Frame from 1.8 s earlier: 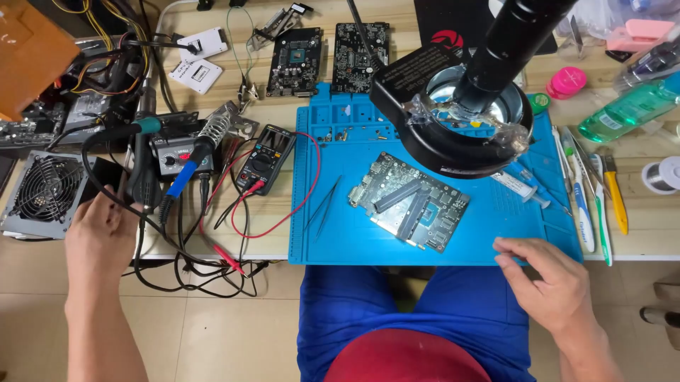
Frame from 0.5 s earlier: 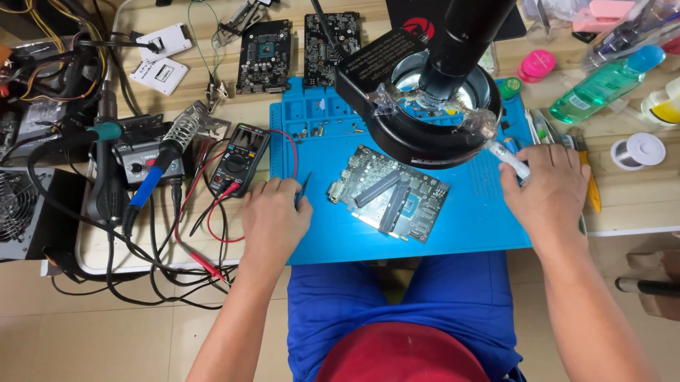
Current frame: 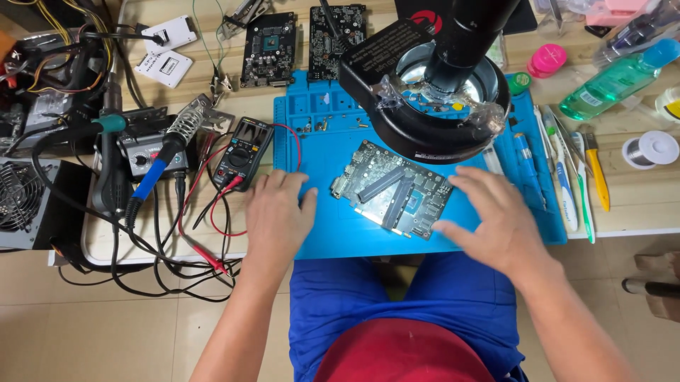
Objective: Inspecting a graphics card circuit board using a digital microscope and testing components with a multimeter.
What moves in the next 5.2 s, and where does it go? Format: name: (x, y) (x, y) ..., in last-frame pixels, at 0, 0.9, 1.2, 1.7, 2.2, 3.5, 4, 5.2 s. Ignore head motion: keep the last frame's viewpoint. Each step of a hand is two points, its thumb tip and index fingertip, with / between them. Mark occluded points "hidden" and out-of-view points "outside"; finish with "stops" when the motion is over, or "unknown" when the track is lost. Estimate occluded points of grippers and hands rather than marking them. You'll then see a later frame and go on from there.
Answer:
left hand: (311, 192)/(303, 180) (332, 196)/(329, 184) (332, 198)/(328, 185) (329, 197)/(328, 185) (328, 196)/(327, 185) (340, 197)/(331, 179) (335, 194)/(334, 190) (336, 208)/(337, 197)
right hand: (441, 221)/(448, 181) (423, 240)/(438, 180) (420, 243)/(438, 181) (420, 240)/(437, 180) (420, 239)/(438, 181) (420, 240)/(438, 184) (429, 237)/(439, 180) (349, 47)/(354, 51)

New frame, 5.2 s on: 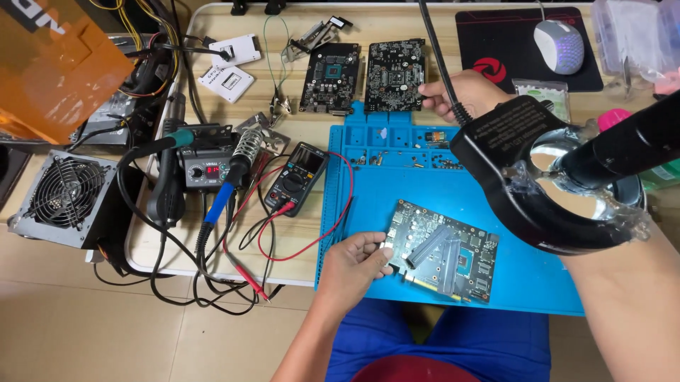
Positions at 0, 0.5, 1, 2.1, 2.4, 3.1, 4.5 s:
graphics card board with gray thermal strips: (442, 251) (448, 256) (460, 255) (538, 91) (456, 77) (452, 82) (452, 82)
black graphics card board with blue chip: (395, 75) (421, 52) (588, 205) (508, 341) (496, 310) (485, 268) (475, 230)
left hand: (390, 250)/(388, 236) (391, 250)/(388, 239) (383, 241)/(381, 230) (438, 98)/(438, 99) (408, 90)/(407, 88) (403, 93)/(401, 84) (423, 197)/(424, 187)
right hand: (417, 90)/(421, 93) (447, 80)/(451, 83) (638, 254)/(626, 250) (555, 381)/outside (537, 350)/(539, 363) (521, 296)/(521, 309) (521, 271)/(521, 259)

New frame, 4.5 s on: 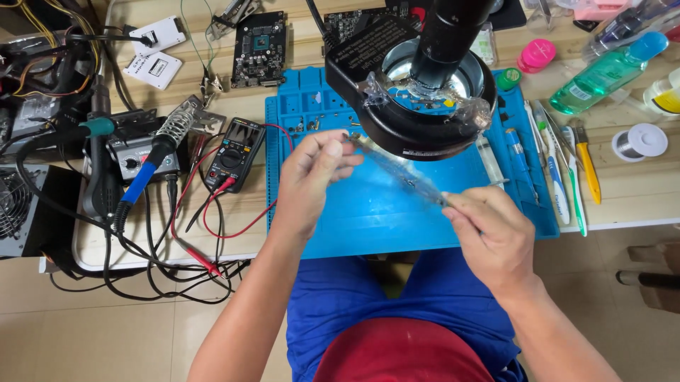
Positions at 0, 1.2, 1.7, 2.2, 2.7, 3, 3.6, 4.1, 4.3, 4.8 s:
black graphics card board with blue chip: (395, 170) (403, 176) (401, 176) (399, 175) (393, 174) (382, 171) stops
left hand: (337, 144)/(346, 137) (340, 167)/(335, 140) (343, 166)/(338, 138) (341, 166)/(336, 140) (341, 165)/(336, 140) (335, 163)/(331, 139) stops
right hand: (446, 204)/(444, 192) (441, 206)/(427, 201) (439, 205)/(426, 202) (438, 207)/(425, 203) (434, 206)/(431, 199) (429, 195)/(439, 172) (426, 198)/(435, 176) (427, 197)/(433, 179) stops

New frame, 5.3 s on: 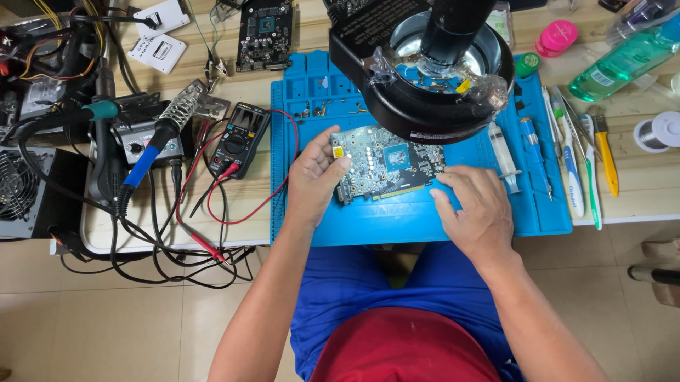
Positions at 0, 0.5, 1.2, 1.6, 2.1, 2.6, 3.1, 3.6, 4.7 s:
left hand: (349, 160)/(334, 124) (348, 161)/(335, 124) (345, 161)/(329, 131) (347, 169)/(339, 143) (346, 170)/(346, 157) (342, 171)/(346, 154) (337, 174)/(345, 158) (339, 176)/(347, 160) (340, 177)/(348, 162)

